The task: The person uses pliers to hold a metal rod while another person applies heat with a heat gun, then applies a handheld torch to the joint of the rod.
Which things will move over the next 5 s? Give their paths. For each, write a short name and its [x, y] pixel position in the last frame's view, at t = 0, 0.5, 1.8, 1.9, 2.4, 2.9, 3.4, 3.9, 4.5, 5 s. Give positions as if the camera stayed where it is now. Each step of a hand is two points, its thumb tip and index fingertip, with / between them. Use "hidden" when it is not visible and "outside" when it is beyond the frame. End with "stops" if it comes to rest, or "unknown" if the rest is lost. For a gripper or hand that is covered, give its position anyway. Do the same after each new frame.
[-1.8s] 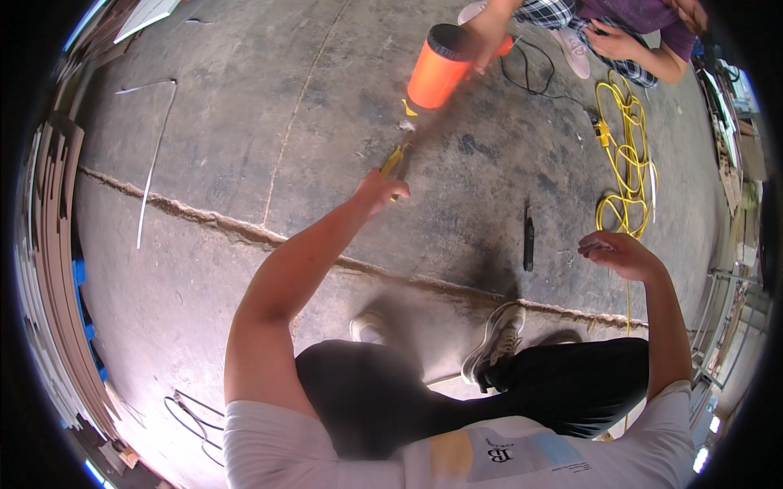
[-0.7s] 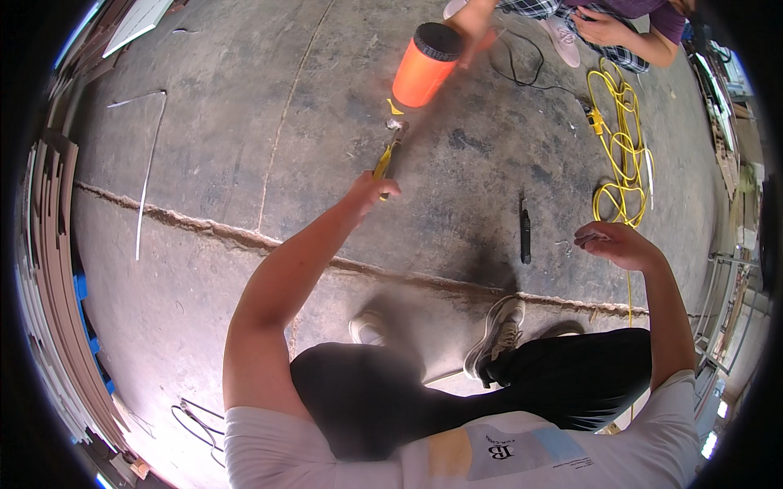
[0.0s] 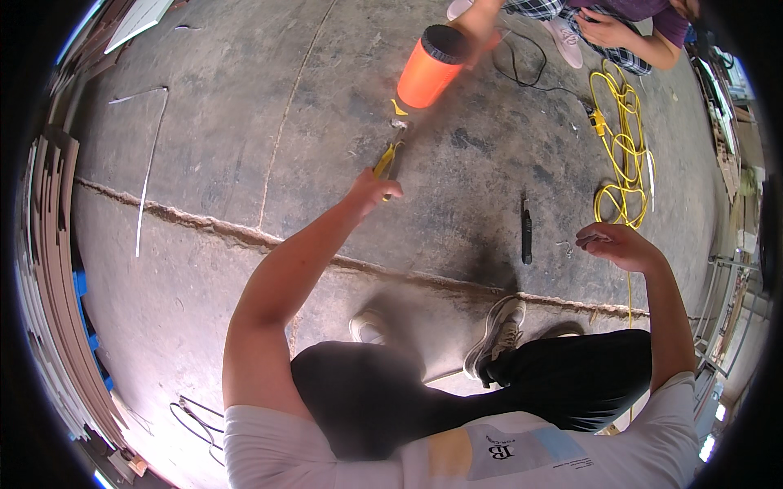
small metal piece: [399, 123] [400, 124] [415, 134] [416, 134] [421, 140] [425, 143] [421, 139] [417, 135] stops
left hand: [400, 190]/[384, 179] [396, 195]/[369, 172] [380, 198]/[359, 156] [379, 197]/[359, 155] [375, 198]/[363, 154] [386, 204]/[366, 156] [395, 204]/[368, 161] stops

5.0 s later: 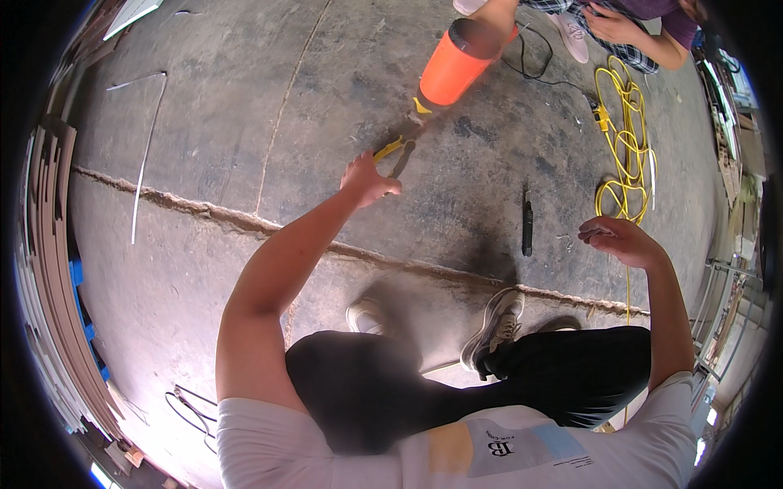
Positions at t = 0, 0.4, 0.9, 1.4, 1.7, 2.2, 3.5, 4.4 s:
yellow and black pliers: [399, 145] [399, 145] [399, 146] [400, 155] [394, 157] [387, 145] [386, 143] [384, 137]
small metal piece: [416, 121] [416, 121] [412, 121] [410, 130] [403, 137] [396, 126] [395, 122] [395, 118]
left hand: [395, 188]/[368, 153] [395, 189]/[368, 152] [398, 187]/[380, 166] [381, 182]/[404, 192] [364, 175]/[407, 195] [352, 159]/[405, 182] [351, 156]/[406, 178] [343, 153]/[401, 173]

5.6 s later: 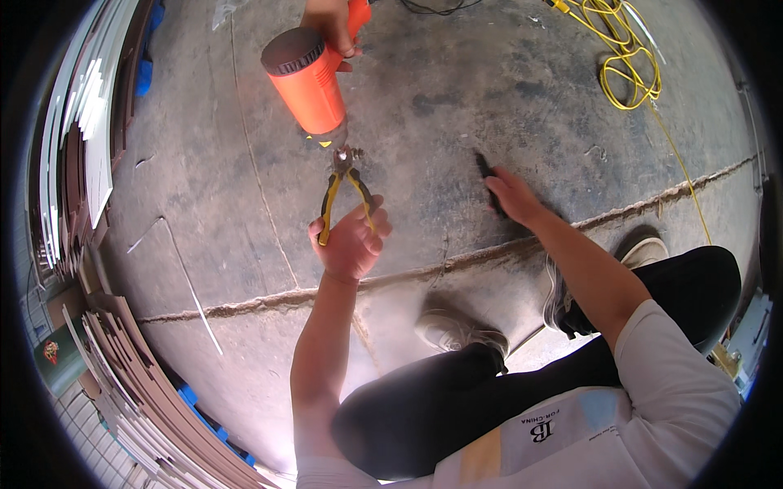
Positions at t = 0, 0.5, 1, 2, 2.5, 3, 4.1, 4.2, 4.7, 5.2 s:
slim black handheld tool: [489, 180] [404, 173] [403, 168] [415, 161] [442, 170] [418, 172] [402, 166] [401, 167] [405, 165] [429, 166]
right hand: [491, 177]/[489, 178] [412, 178]/[416, 189] [409, 175]/[414, 179] [418, 172]/[422, 169] [448, 177]/[449, 184] [425, 177]/[426, 185] [410, 170]/[408, 177] [409, 171]/[407, 179] [413, 169]/[413, 178] [439, 170]/[440, 182]

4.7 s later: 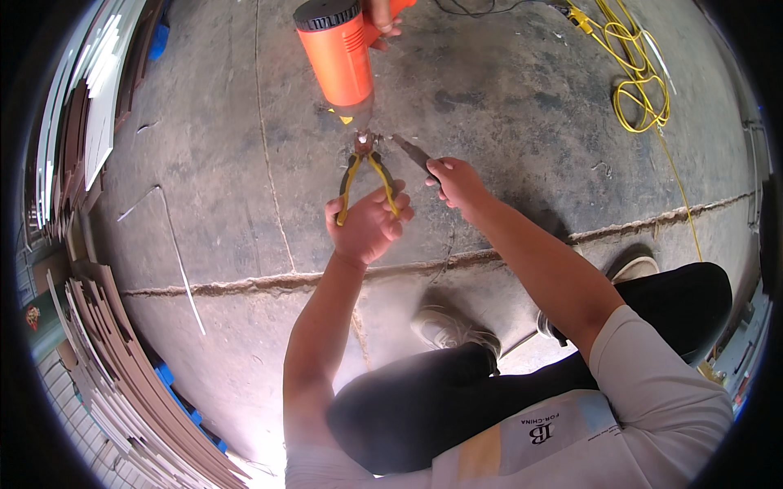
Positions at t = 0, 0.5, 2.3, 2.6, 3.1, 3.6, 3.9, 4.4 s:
slim black handheld tool: [420, 158] [441, 163] [421, 171] [433, 168] [417, 160] [412, 167] [415, 175] [446, 167]
right hand: [430, 162]/[427, 172] [452, 167]/[451, 179] [429, 165]/[426, 179] [442, 167]/[438, 181] [430, 166]/[425, 174] [422, 172]/[415, 180] [422, 177]/[417, 186] [454, 171]/[455, 176]

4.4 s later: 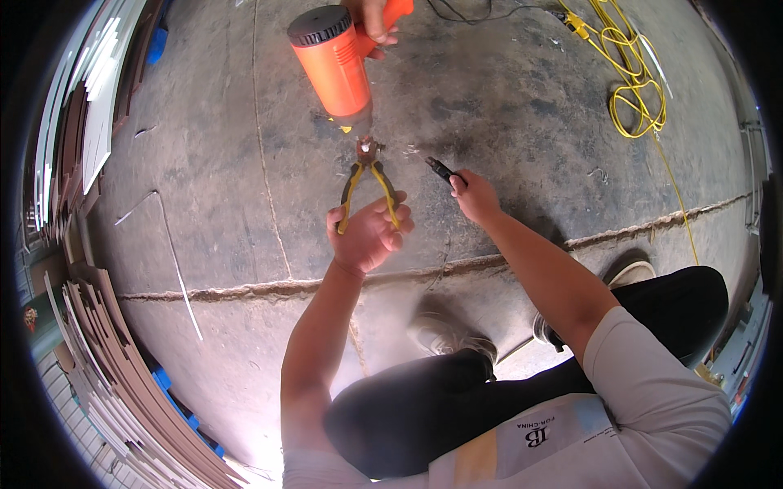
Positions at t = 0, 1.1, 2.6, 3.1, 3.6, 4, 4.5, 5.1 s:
slim black handheld tool: [445, 174] [479, 167] [622, 125] [624, 130] [622, 133] stops
right hand: [453, 177]/[454, 182] [482, 181]/[491, 180] [639, 146]/[640, 139] [641, 152]/[640, 143] [640, 156]/[639, 145] stops

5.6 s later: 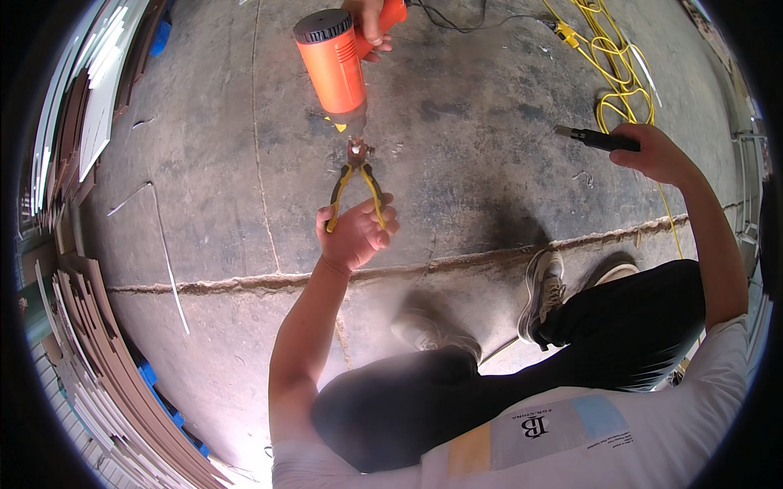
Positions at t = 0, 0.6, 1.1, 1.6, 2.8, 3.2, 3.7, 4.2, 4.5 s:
right hand: [617, 158]/[615, 147] [616, 160]/[614, 149] [616, 161]/[614, 151] [616, 162]/[614, 151] [606, 169]/[607, 155] stops

